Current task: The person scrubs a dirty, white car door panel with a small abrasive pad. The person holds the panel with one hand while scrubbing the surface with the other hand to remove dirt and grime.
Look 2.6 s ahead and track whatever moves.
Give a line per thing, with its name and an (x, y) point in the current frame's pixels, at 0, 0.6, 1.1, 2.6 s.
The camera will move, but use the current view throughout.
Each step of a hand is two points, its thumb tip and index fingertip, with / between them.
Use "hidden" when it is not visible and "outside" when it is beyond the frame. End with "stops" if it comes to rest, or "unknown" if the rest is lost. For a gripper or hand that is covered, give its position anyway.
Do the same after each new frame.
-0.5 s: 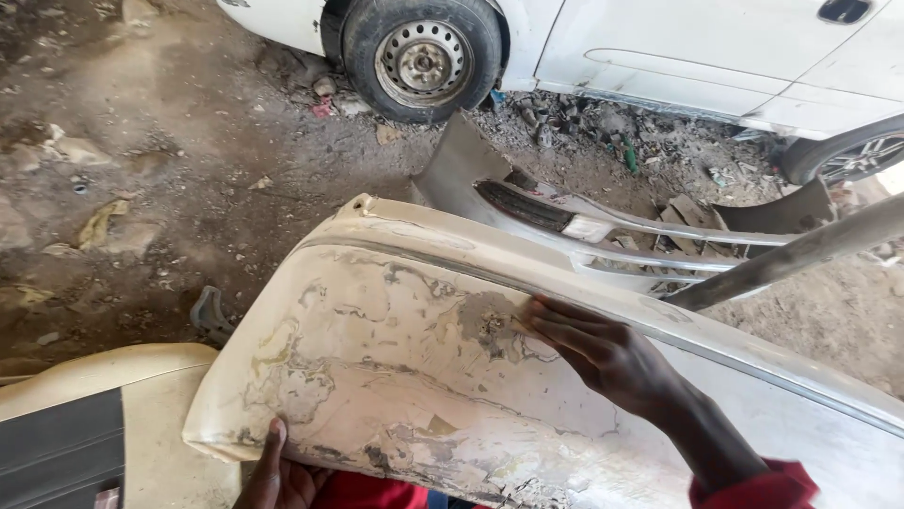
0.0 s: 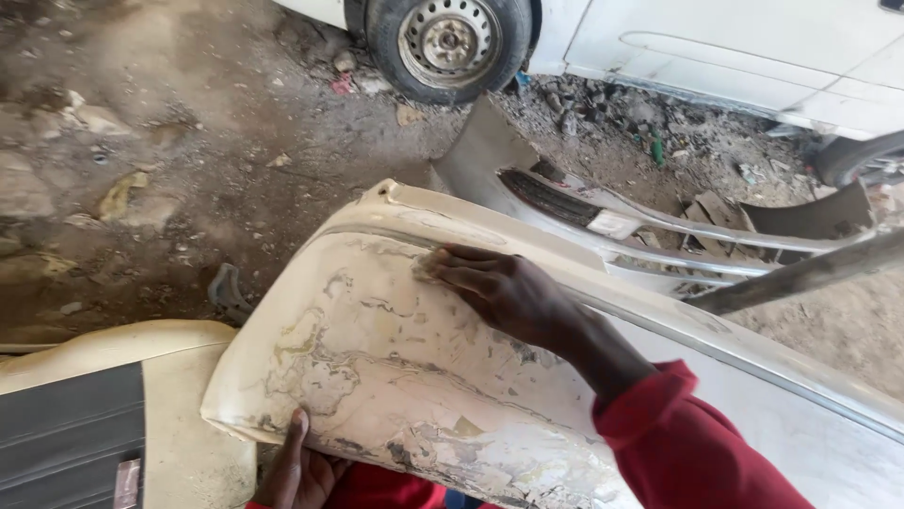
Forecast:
small abrasive pad: (427, 264) (556, 320) (405, 260) (538, 313)
right hand: (451, 291)/(433, 271) (575, 356)/(559, 324) (425, 286)/(406, 264) (554, 342)/(535, 314)

